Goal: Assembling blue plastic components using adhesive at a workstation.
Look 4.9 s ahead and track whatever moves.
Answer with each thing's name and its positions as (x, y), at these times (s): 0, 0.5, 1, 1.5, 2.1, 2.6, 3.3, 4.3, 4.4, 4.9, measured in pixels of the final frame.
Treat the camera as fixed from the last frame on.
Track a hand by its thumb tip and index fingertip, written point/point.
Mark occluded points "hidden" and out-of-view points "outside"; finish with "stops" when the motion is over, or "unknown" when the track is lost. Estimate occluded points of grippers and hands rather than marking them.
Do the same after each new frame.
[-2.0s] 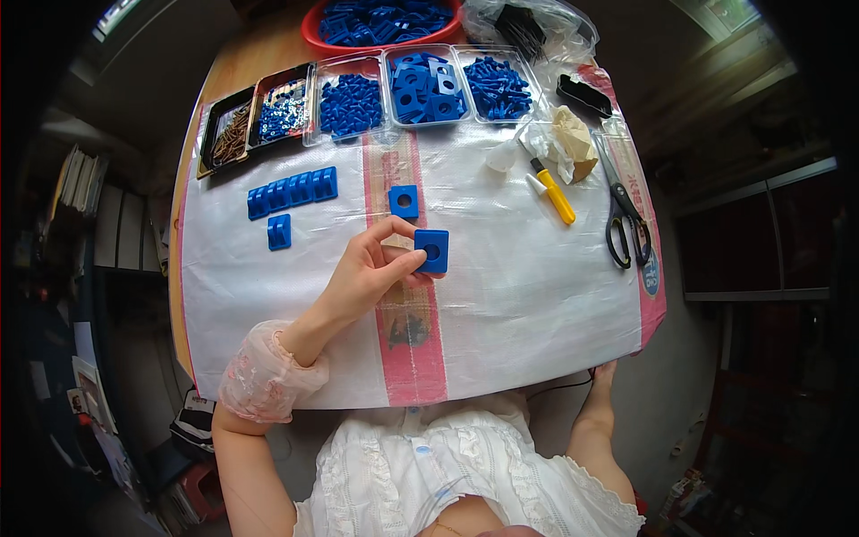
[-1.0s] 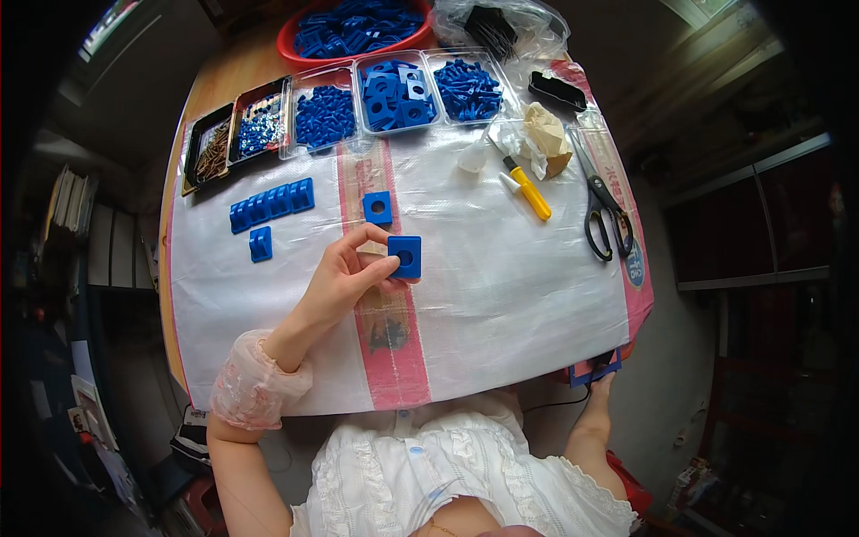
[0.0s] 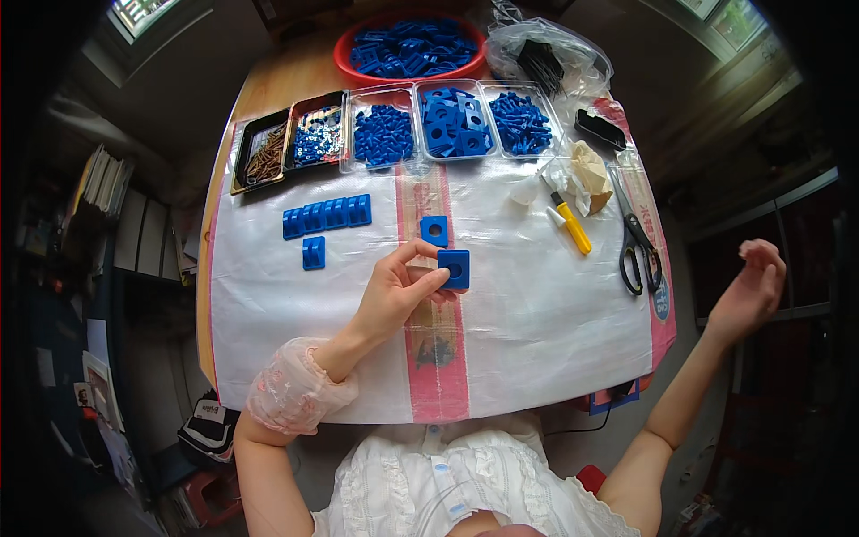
right hand: (757, 269)/(748, 247) (452, 263)/(443, 254) (459, 268)/(453, 271) (459, 268)/(453, 270) (453, 279)/(447, 269) (454, 280)/(448, 271) (452, 280)/(448, 266) (450, 278)/(450, 272) (452, 276)/(451, 271) (457, 273)/(447, 260)

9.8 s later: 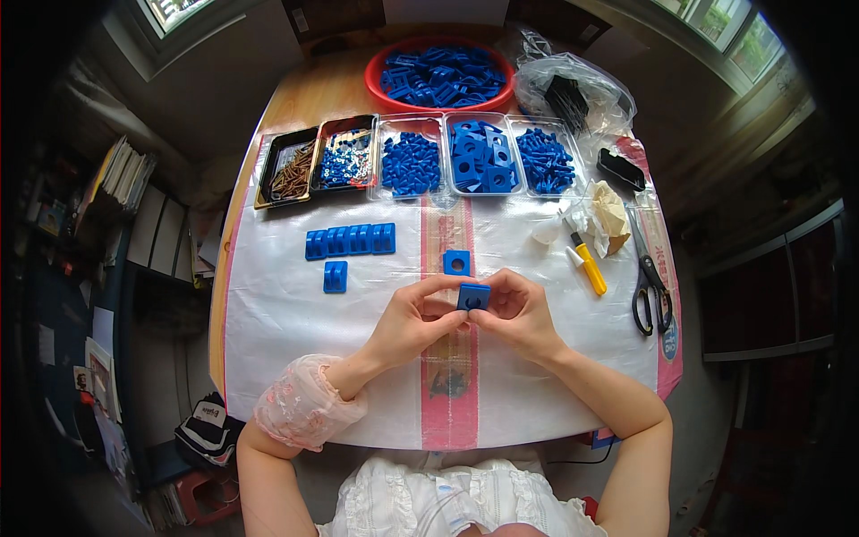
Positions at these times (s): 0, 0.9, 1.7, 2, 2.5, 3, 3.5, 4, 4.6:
right hand: (474, 314)/(476, 294) (484, 296)/(482, 299) (477, 312)/(483, 307) (481, 301)/(482, 301) (479, 303)/(477, 299) (485, 302)/(486, 299) (486, 298)/(490, 302) stops

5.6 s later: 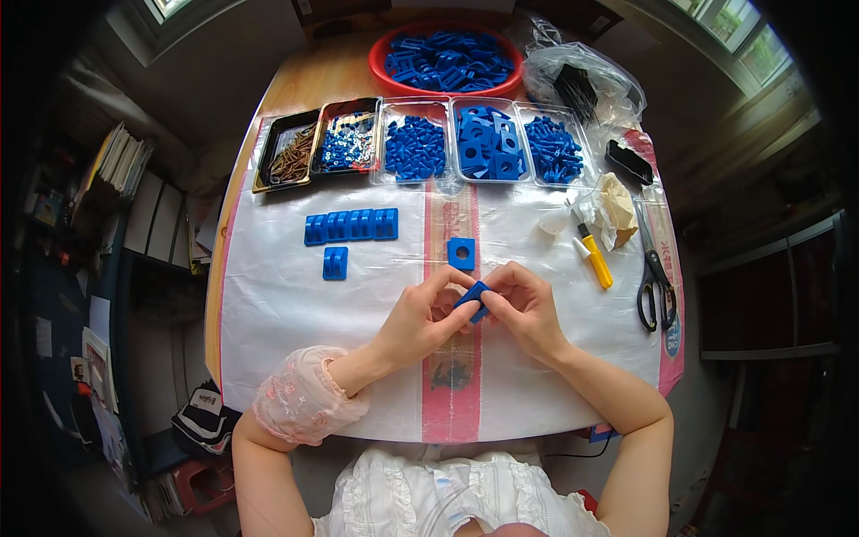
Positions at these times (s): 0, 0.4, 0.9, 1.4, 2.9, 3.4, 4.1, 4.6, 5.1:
blue square plastic assembly with round hole: (474, 301) (473, 287) (474, 288) (471, 287) (473, 282) (473, 287) (468, 288) (470, 295) (479, 296)
left hand: (473, 306)/(474, 288) (467, 293)/(465, 281) (467, 292)/(467, 282) (465, 291)/(467, 276) (464, 285)/(466, 265) (471, 301)/(475, 265) (475, 312)/(477, 273) (478, 318)/(479, 280) (474, 305)/(479, 281)
right hand: (486, 294)/(489, 290) (483, 299)/(477, 284) (486, 289)/(478, 277) (479, 301)/(474, 275) (485, 298)/(481, 268) (482, 302)/(478, 276) (484, 298)/(482, 279) (482, 299)/(480, 291) (487, 296)/(482, 290)

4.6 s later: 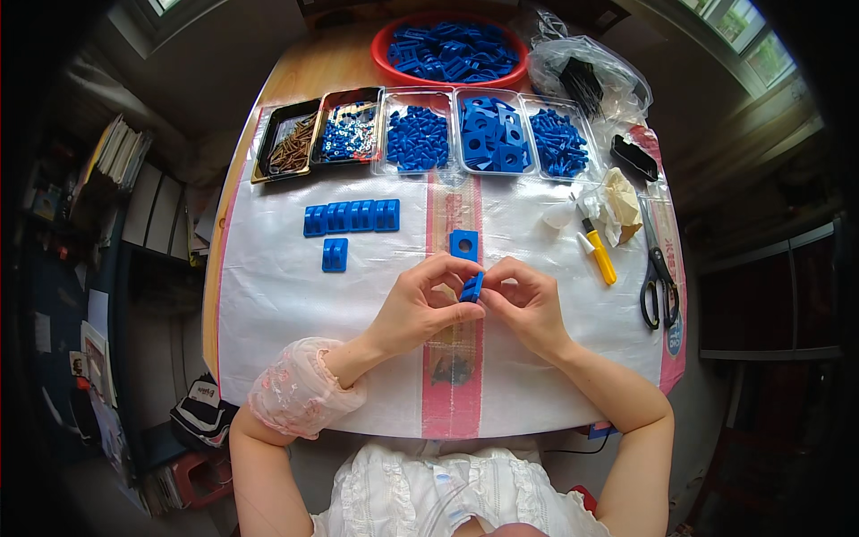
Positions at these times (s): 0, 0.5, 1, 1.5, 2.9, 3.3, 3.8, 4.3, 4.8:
blue square plastic assembly with round hole: (472, 289) (482, 290) (482, 291) (482, 285) (263, 217) (262, 211) (259, 213) stops
left hand: (480, 312)/(482, 273) (477, 299)/(482, 274) (474, 297)/(481, 276) (474, 287)/(482, 268) (260, 215)/(257, 211) (257, 211)/(251, 206) (271, 178)/(266, 164) (679, 411)/(681, 404) (695, 403)/(699, 393)
right hand: (485, 293)/(482, 284) (490, 290)/(485, 284) (489, 290)/(486, 285) (491, 288)/(489, 282) (494, 276)/(485, 273) (493, 278)/(485, 276) (493, 279)/(485, 277) (473, 336)/(452, 330) (469, 384)/(447, 382)

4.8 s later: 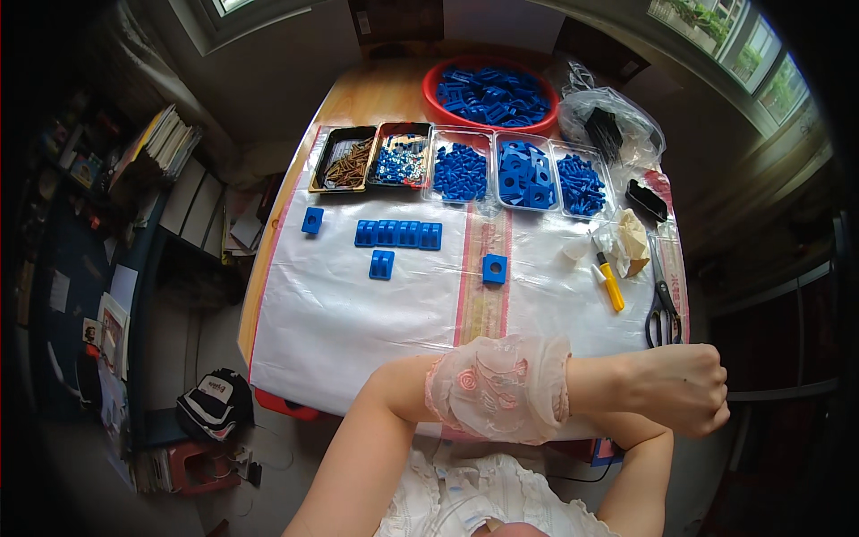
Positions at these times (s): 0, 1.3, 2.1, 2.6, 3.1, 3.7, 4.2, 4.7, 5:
blue ridged plastic piece: (381, 264) (381, 264) (381, 264) (381, 264) (381, 264) (427, 268) (502, 300) (501, 309) (478, 292)
left hand: (689, 408)/(692, 398) (666, 482)/(663, 465) (655, 486)/(650, 469) (621, 503)/(616, 493) (367, 264)/(363, 259) (433, 276)/(418, 268) (490, 294)/(508, 290) (489, 298)/(509, 298) (472, 292)/(481, 284)
right hand: (491, 384)/(473, 381) (509, 352)/(527, 353) (506, 347)/(522, 350) (507, 346)/(522, 349) (503, 345)/(512, 350) (506, 349)/(505, 353) (516, 313)/(522, 280) (498, 331)/(504, 291) (500, 322)/(504, 288)

